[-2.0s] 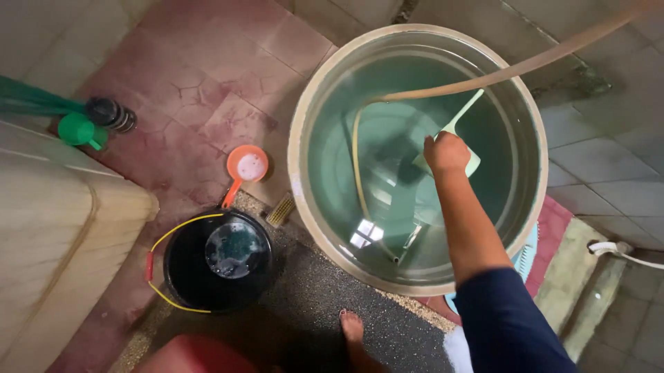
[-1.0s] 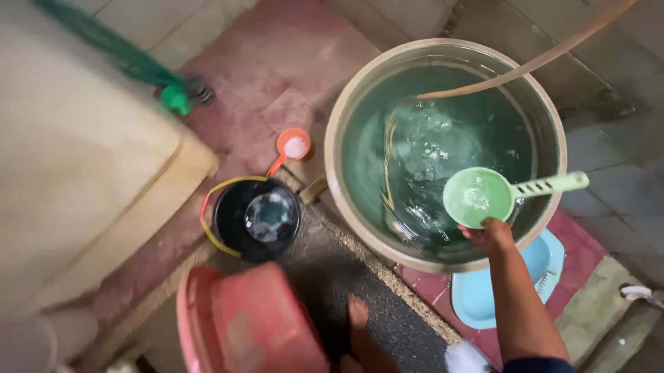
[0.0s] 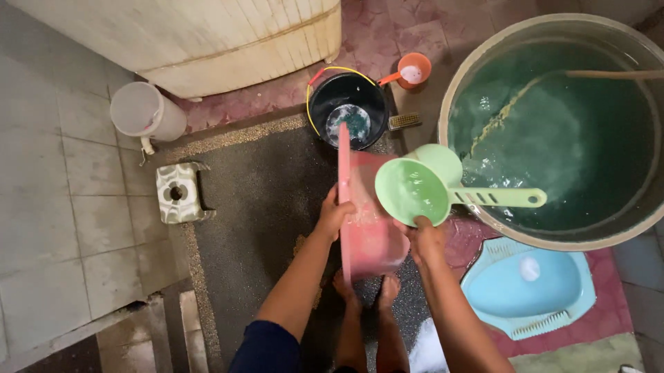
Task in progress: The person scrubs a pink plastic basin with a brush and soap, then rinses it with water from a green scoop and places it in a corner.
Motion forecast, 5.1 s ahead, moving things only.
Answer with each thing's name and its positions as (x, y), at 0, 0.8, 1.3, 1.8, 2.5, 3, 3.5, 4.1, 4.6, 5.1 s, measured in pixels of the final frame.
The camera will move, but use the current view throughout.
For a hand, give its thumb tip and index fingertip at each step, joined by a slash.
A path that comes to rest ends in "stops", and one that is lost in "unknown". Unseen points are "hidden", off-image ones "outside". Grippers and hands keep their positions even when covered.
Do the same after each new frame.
pink plastic basin: (368, 218) (362, 228) (351, 230) (344, 215) (343, 232) hidden hidden (285, 247) (260, 270) (290, 226)
light green water scoop: (420, 186) (390, 155) (366, 145) (399, 151) (388, 183) (272, 266) (273, 283) (421, 205) (534, 201) (480, 180)
left hand: (351, 209)/(345, 182) (344, 215)/(343, 191) (375, 217)/(352, 194) (365, 255)/(364, 237) (344, 283)/(361, 274) unknown
right hand: (415, 218)/(421, 201) (383, 185)/(380, 174) (362, 163)/(355, 155) (387, 181)/(382, 177) (381, 207)/(380, 199) (297, 275)/(299, 258) (305, 286)/(315, 269) (441, 213)/(436, 214) (522, 210)/(565, 205) (471, 205)/(471, 189)

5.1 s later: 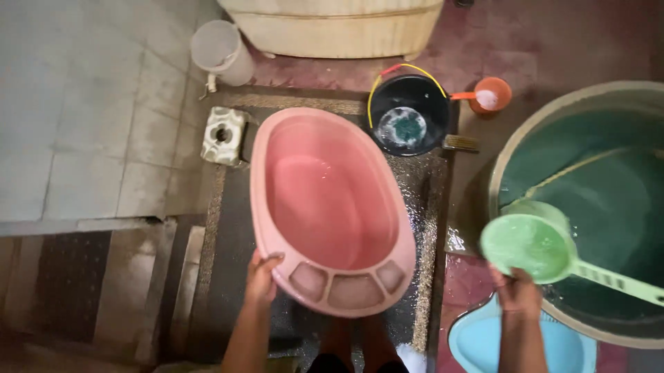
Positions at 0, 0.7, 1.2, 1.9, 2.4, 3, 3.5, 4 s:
pink plastic basin: (330, 209) (310, 239) (293, 251) (307, 243) (290, 254) (273, 233) (266, 229) (224, 212)
light green water scoop: (531, 245) (372, 195) (291, 170) (309, 202) (269, 189) (565, 194) (622, 201) outside
left hand: (281, 257)/(274, 241) (283, 259)/(278, 241) (289, 233)/(289, 224) (267, 258)/(262, 235) (264, 261)/(262, 248) (265, 252)/(255, 239) (272, 294)/(263, 275) (221, 336)/(194, 311)
right hand: (511, 264)/(517, 248) (358, 228)/(358, 222) (287, 207)/(286, 197) (307, 233)/(314, 204) (273, 220)/(279, 188) (510, 227)/(538, 225) (281, 238)/(285, 238) (271, 231)/(271, 227)

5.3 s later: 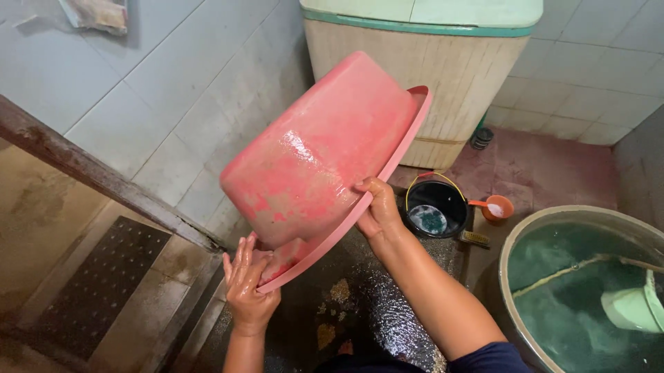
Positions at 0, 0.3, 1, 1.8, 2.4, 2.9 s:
pink plastic basin: (324, 166) (345, 158) (403, 217) (473, 158) (597, 91) (630, 95)
left hand: (274, 269)/(272, 258) (294, 257)/(291, 242) (335, 244)/(333, 248) (409, 173)/(405, 170) (494, 84)/(495, 91) (541, 102)/(529, 97)
right hand: (359, 184)/(350, 176) (372, 162)/(368, 159) (443, 242)/(457, 227) (486, 242)/(465, 239) (530, 192)/(525, 189) (606, 174)/(615, 176)

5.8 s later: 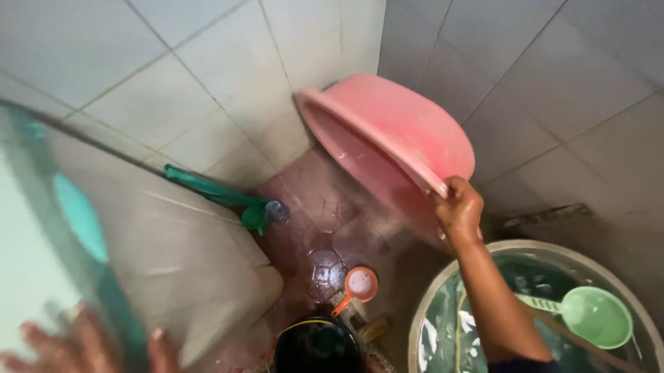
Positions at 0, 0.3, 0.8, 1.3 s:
pink plastic basin: (392, 152) (360, 194) (343, 283) (357, 306)
right hand: (427, 192)/(437, 189) (423, 228)/(431, 222) (360, 250)/(371, 241) outside/(337, 372)

